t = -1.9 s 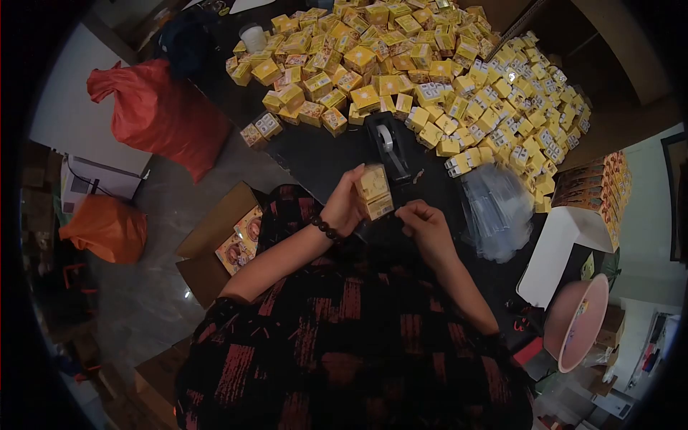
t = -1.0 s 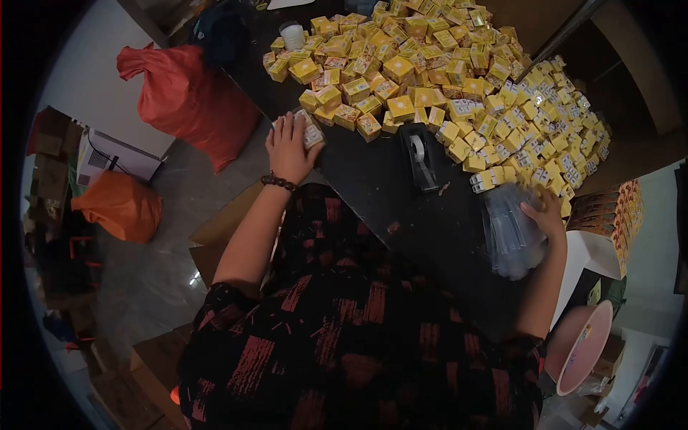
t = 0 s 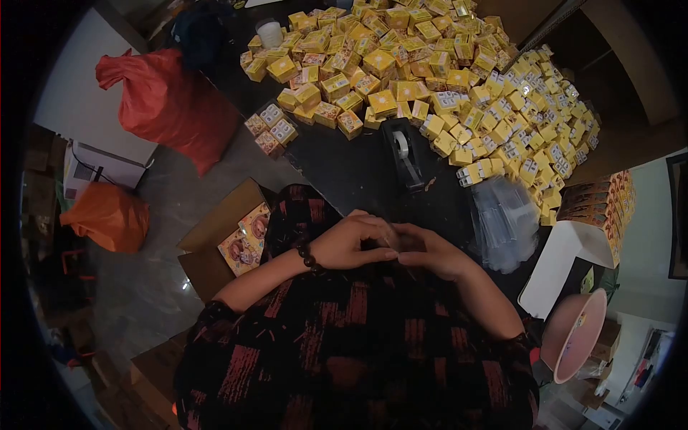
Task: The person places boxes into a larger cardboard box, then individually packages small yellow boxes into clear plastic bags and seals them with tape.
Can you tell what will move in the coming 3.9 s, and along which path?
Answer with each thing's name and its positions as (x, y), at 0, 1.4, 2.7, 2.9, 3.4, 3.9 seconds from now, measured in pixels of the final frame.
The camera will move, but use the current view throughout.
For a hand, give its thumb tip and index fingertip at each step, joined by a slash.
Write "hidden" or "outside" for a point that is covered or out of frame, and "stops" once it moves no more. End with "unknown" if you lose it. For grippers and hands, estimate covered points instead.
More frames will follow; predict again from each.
clear plastic sleeve: (389, 241) (371, 197) (371, 220) (372, 222) (374, 219) (363, 235)
small yellow box: hidden (404, 190) (375, 224) (375, 225) (377, 222) (350, 215)
left hand: (388, 255)/(384, 252) (360, 221)/(366, 188) (371, 229)/(360, 200) (369, 232)/(362, 198) (370, 227)/(376, 192) (345, 223)/(339, 199)
right hand: (400, 251)/(388, 230) (403, 199)/(411, 167) (385, 218)/(383, 209) (387, 214)/(383, 208) (390, 216)/(385, 209) (458, 131)/(470, 125)

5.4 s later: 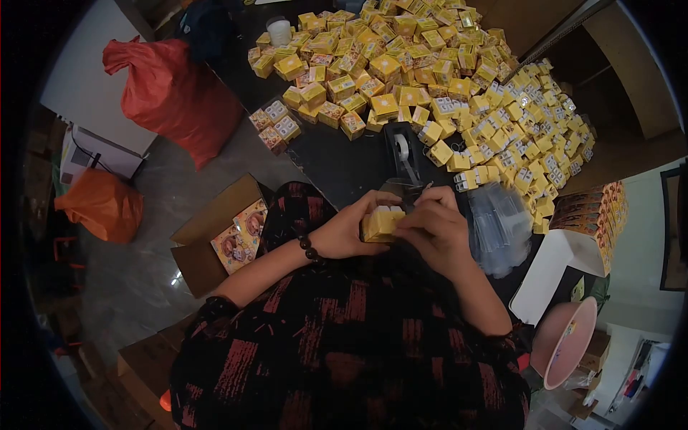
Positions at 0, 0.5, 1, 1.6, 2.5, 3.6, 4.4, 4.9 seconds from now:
clear plastic sleeve: (387, 215) (382, 224) (376, 236) (381, 215) (391, 204) (391, 197) (295, 133) (285, 136)
small yellow box: (371, 229) (378, 243) (374, 255) (374, 227) (382, 211) (396, 211) (317, 164) (277, 141)
yellow and white keychain toy: (387, 219) (384, 222) (377, 226) (387, 207) (393, 200) (388, 188) (297, 133) (292, 131)
left hand: (388, 252)/(398, 200) (376, 215)/(398, 208) (384, 250)/(399, 211) (385, 202)/(399, 194) (397, 213)/(403, 181) (370, 168)/(397, 178) (310, 138)/(283, 112) (375, 209)/(376, 178)
right hand: (397, 239)/(398, 228) (392, 237)/(398, 218) (392, 234)/(391, 219) (417, 201)/(416, 190) (407, 213)/(405, 223) (405, 220)/(401, 228) (496, 213)/(506, 204) (500, 217)/(509, 200)

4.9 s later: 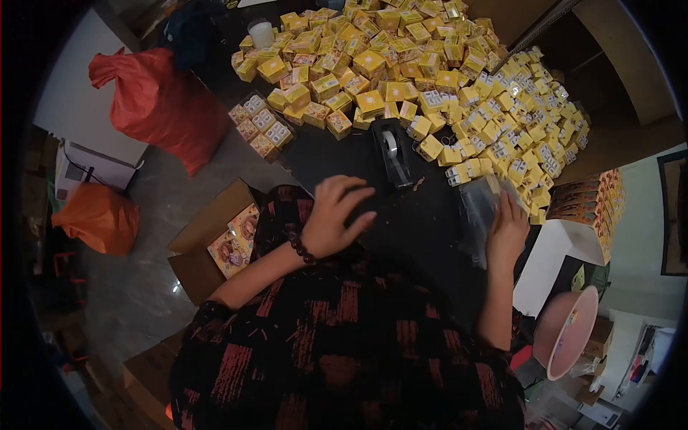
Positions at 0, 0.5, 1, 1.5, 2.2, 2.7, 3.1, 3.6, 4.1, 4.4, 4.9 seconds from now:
clear plastic sleeve: (480, 215) (383, 222) (361, 219) (361, 234) (318, 190) (360, 196) (365, 193) (378, 207) (375, 212) (375, 214) (374, 218)
small yellow box: (371, 103) (371, 103) (371, 103) (371, 103) (367, 146) (381, 194) (385, 187) (394, 190) (376, 215) stops
left hand: (365, 210)/(363, 179) (364, 222)/(368, 200) (353, 218)/(343, 206) (346, 247)/(341, 241) (301, 208)/(307, 180) (344, 216)/(348, 183) (361, 219)/(365, 183) (361, 224)/(348, 207) (370, 225)/(375, 198) (374, 223)/(361, 195) (371, 225)/(372, 199)
right hand: (494, 211)/(502, 193) (403, 225)/(409, 197) (384, 217)/(380, 206) (359, 248)/(353, 236) (367, 146)/(368, 123) (386, 203)/(389, 174) (391, 207)/(407, 177) (403, 208)/(411, 180) (389, 214)/(383, 203) (384, 208)/(383, 196) (390, 214)/(382, 209)

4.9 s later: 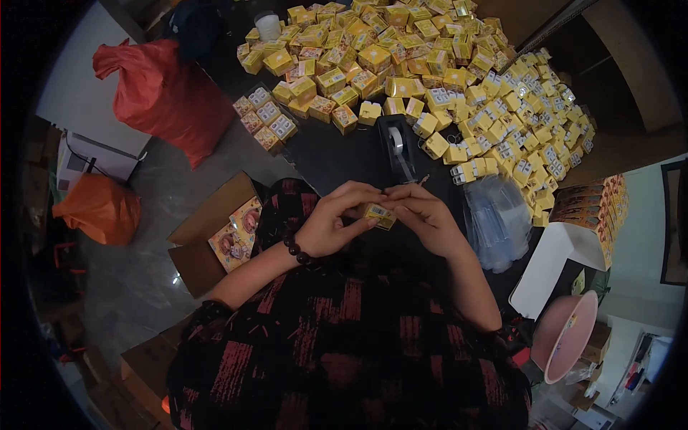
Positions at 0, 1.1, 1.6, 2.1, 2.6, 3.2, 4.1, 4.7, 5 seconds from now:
clear plastic sleeve: (378, 215) (382, 210) (378, 195) (375, 206) (371, 237) (367, 238) (381, 203) stops
small yellow box: (380, 216) (375, 220) (361, 210) (362, 222) (370, 254) (362, 253) (373, 213) stops
yellow and white keychain toy: (435, 145) (417, 193) (376, 199) (376, 211) (372, 234) (370, 229) (387, 196) stops
left hand: (375, 221)/(376, 196) (387, 238)/(386, 189) (381, 225)/(373, 173) (378, 243)/(385, 193) (362, 216)/(387, 210) (368, 250)/(389, 215) (389, 186)/(401, 180) (390, 204)/(396, 178) (389, 183)/(401, 178)
right hand: (394, 211)/(386, 205) (408, 208)/(429, 195) (390, 249)/(387, 246) (392, 231)/(387, 223) (374, 239)/(378, 227) (384, 229)/(383, 221) (413, 193)/(411, 194) (397, 211)/(399, 216) (415, 173)/(418, 174)

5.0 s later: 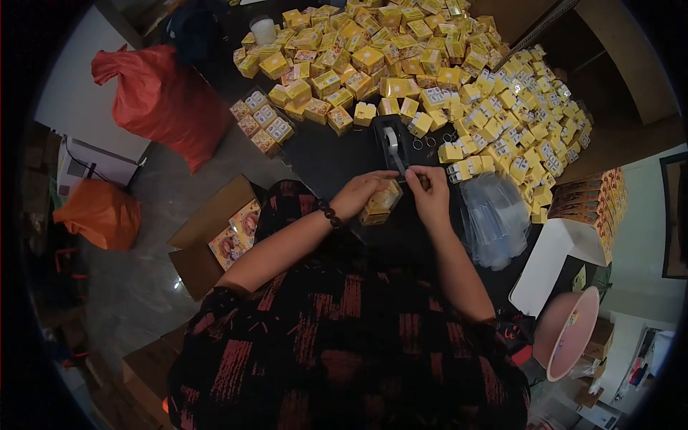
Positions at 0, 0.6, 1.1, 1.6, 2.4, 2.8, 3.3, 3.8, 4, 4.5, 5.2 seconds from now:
clear plastic sleeve: (381, 202) (373, 194) (354, 184) (291, 138) (283, 144) stops
small yellow box: (374, 213) (378, 208) (349, 199) (315, 177) (273, 149) stops
yellow and white keychain toy: (386, 195) (369, 184) (357, 173) (294, 136) stops
clear plastic sleeve: hidden hidden hidden hidden (411, 213) (370, 232) (338, 229) (316, 197) (327, 190) (358, 204) (377, 210)
small yellow box: (340, 120) (340, 120) (340, 120) (340, 120) (340, 120) (340, 120) (340, 120) (342, 159) (369, 176) (381, 200) (386, 196)
left hand: (384, 182)/(397, 177) (357, 165)/(383, 169) (351, 172)/(349, 161) (307, 140)/(288, 115) (394, 214)/(386, 179) (364, 240)/(360, 232) (324, 243)/(323, 242) (295, 206)/(306, 189) (314, 204)/(317, 177) (343, 220)/(343, 186) (328, 227)/(329, 214)
right hand: (411, 172)/(413, 173) (406, 210)/(403, 215) (438, 202)/(449, 189) (511, 190)/(521, 192) (425, 213)/(429, 215) (379, 247)/(369, 229) (333, 174)/(325, 147) (340, 170)/(348, 143) (368, 196)/(374, 154) (384, 215)/(389, 169) (398, 208)/(414, 178)

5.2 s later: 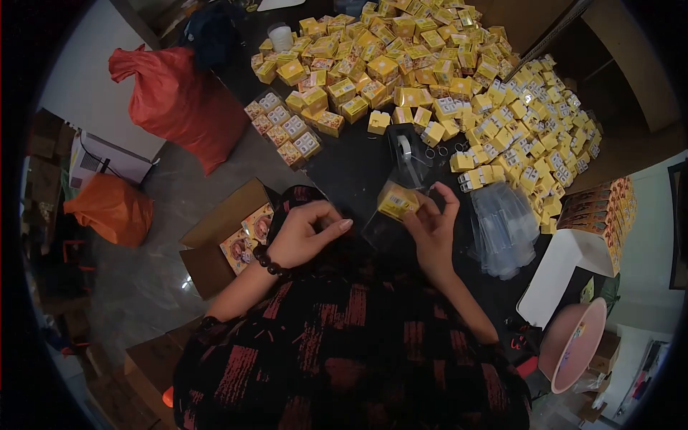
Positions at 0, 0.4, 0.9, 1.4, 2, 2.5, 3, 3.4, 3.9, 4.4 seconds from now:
clear plastic sleeve: (389, 215) (378, 206) (379, 214) (378, 215) (379, 224) (335, 254) (391, 196) (387, 208) (391, 215) (386, 244)
small yellow box: (398, 202) (382, 217) (382, 218) (382, 219) (381, 226) (317, 258) (377, 205) (373, 222) (377, 231) (387, 258)
yellow and white keychain toy: hidden hidden (474, 153) (474, 153) (474, 153) (455, 168) (428, 187) (387, 212) (394, 219) (386, 238)
left hand: (340, 230)/(342, 218) (373, 231)/(379, 197) (373, 219)/(366, 193) (375, 222)/(371, 189) (372, 223)/(379, 206) (313, 265)/(339, 238) (382, 222)/(381, 175) (391, 233)/(385, 182) (396, 253)/(402, 198) (385, 224)/(407, 214)
right hand: (409, 214)/(426, 185) (393, 222)/(391, 200) (400, 212)/(399, 204) (389, 208)/(389, 202) (400, 217)/(393, 213) (482, 160)/(470, 145) (437, 195)/(440, 165) (402, 234)/(403, 210) (396, 242)/(400, 226) (394, 247)/(395, 232)

